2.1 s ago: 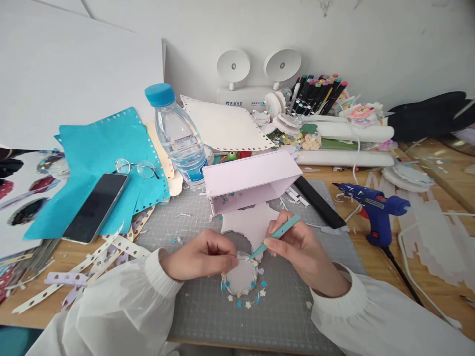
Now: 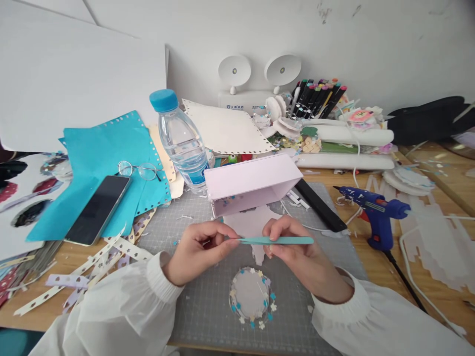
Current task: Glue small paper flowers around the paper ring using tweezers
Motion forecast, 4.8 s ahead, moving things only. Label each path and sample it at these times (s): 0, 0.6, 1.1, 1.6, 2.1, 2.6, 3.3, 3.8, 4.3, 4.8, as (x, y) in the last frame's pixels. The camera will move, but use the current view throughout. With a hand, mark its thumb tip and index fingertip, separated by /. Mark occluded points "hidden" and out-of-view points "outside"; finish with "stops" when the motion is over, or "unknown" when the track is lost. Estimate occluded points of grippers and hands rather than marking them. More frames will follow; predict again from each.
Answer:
teal tweezers: (275, 240) (289, 228) (286, 222) (289, 217) (286, 220) (285, 218) (263, 206) (275, 211) (287, 242) (284, 244)
thin ring decorated with flowers: (252, 298) (252, 298) (252, 298) (252, 297) (251, 296) (249, 288) (253, 295) (252, 304) stops
left hand: (238, 241)/(236, 242) (226, 224)/(224, 225) (233, 238)/(237, 229) (251, 355)/(266, 273) (251, 345)/(261, 269) (251, 341)/(257, 264) (248, 354)/(258, 270) (243, 282)/(256, 249) (239, 246)/(243, 238) (238, 243)/(243, 244)
right hand: (273, 244)/(274, 241) (279, 224)/(283, 224) (279, 221)/(280, 219) (282, 215)/(285, 214) (279, 217)/(283, 216) (278, 215)/(283, 213) (256, 205)/(257, 210) (267, 208)/(274, 213) (281, 240)/(293, 249) (280, 243)/(289, 250)

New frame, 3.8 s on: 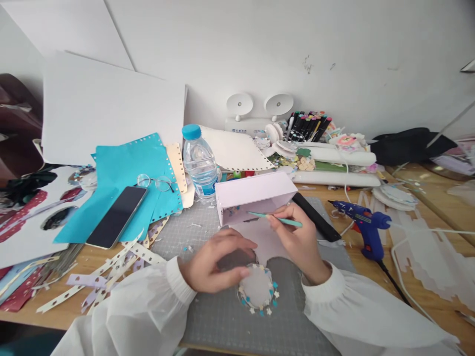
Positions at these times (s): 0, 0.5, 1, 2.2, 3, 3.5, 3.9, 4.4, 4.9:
teal tweezers: (276, 219) (287, 242) (284, 244) (247, 258) (208, 257) (209, 262) (214, 268) (216, 271) (221, 277)
blue hot glue gun: (366, 222) (366, 222) (366, 222) (366, 222) (366, 222) (366, 222) (384, 218) (407, 214) (304, 237)
thin ring decorated with flowers: (258, 289) (258, 289) (258, 289) (258, 289) (274, 269) (273, 278) stops
round pale paper base: (256, 285) (256, 285) (256, 285) (256, 285) (267, 264) (267, 275) stops
small lilac paper flower: hidden (249, 232) (246, 240) hidden (230, 222) (232, 230) (236, 234) (238, 238) (245, 243)
left hand: (251, 276)/(261, 249) (247, 246)/(250, 241) (245, 244)/(249, 246) (246, 246)/(242, 278) (228, 232)/(214, 256) (233, 240)/(215, 265) (234, 245)/(220, 271) (236, 249)/(221, 274) (241, 257)/(225, 284)
right hand: (269, 215)/(276, 220) (282, 241)/(292, 247) (281, 244)/(288, 248) (259, 268)/(251, 278) (280, 268)/(276, 262) (311, 248)/(309, 239) unknown

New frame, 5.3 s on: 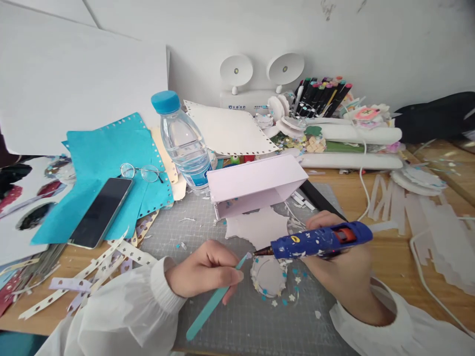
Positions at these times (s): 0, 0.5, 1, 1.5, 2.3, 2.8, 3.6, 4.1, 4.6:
teal tweezers: (218, 296) (218, 298) (218, 298) (218, 298) (219, 297) (218, 295) (242, 274) (262, 272) (310, 217)
blue hot glue gun: (319, 242) (317, 244) (316, 244) (316, 244) (407, 214) (400, 208) (388, 197) stops
thin ring decorated with flowers: (276, 279) (276, 279) (276, 279) (276, 279) (276, 279) (276, 279) (276, 279) (276, 279) (264, 284)
left hand: (247, 273)/(220, 307) (248, 275)/(221, 311) (248, 277)/(221, 312) (248, 277)/(221, 311) (246, 275)/(221, 311) (244, 272)/(224, 303) (241, 239)/(251, 265) (251, 244)/(238, 277) (252, 301)/(238, 305)
right hand: (297, 238)/(312, 236) (297, 238)/(310, 238) (298, 238)/(309, 238) (297, 237)/(309, 237) (344, 206)/(383, 203) unknown

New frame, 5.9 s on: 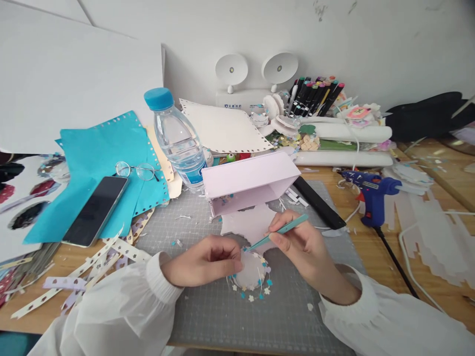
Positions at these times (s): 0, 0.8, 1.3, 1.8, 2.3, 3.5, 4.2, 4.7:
teal tweezers: (278, 233) (280, 223) (282, 218) (283, 217) (282, 217) (273, 229) (269, 233) (272, 244)
thin ring decorated with flowers: (249, 274) (243, 284) (235, 290) (237, 286) (238, 286) (245, 281) stops
left hand: (248, 266)/(230, 271) (249, 261)/(224, 271) (249, 260)/(218, 266) (248, 256)/(217, 265) (248, 258)/(218, 266) (238, 243)/(241, 241) (237, 239)/(234, 240) (236, 236)/(234, 238)
right hand: (273, 232)/(274, 232) (279, 222)/(279, 223) (283, 214)/(283, 215) (283, 214)/(283, 215) (282, 213)/(282, 214) (274, 223)/(284, 227) (267, 234)/(277, 232) (267, 249)/(277, 248)

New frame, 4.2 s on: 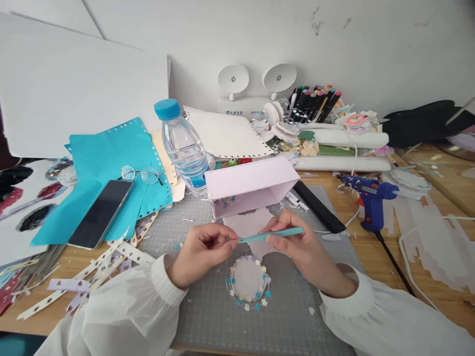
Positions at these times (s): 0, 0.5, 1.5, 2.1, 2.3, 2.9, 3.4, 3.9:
teal tweezers: (270, 235) (273, 246) (276, 233) (276, 232) (280, 229) (299, 211) (292, 219) (284, 221)
left hand: (239, 241)/(236, 243) (238, 238)/(237, 240) (234, 233)/(232, 244) (209, 212)/(202, 228) (213, 214)/(202, 236) (246, 256)/(238, 260) (233, 229)/(215, 244) (238, 237)/(216, 242)
right hand: (268, 236)/(278, 235) (268, 251)/(278, 250) (269, 228)/(278, 235) (268, 223)/(277, 231) (276, 217)/(283, 227) (290, 210)/(297, 210) (282, 218)/(287, 218) (275, 219)/(283, 223)

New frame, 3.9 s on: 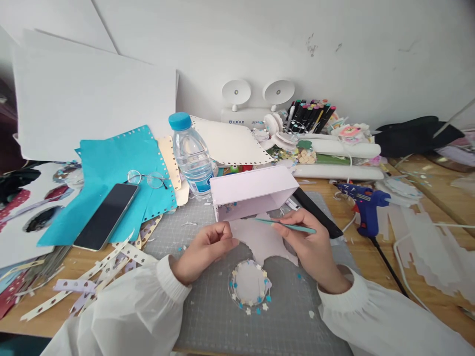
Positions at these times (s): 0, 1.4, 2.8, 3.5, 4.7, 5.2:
teal tweezers: (286, 225) (266, 209) (272, 231) (279, 224) (273, 228) (275, 226)
left hand: (242, 240)/(220, 245) (240, 233)/(224, 253) (244, 239)/(242, 238) (238, 231)/(236, 235) (241, 238)/(242, 232) (239, 234)/(239, 236)
right hand: (277, 223)/(284, 227) (253, 208)/(259, 210) (267, 228)/(277, 232) (275, 222)/(283, 225) (268, 226)/(278, 230) (266, 226)/(274, 228)

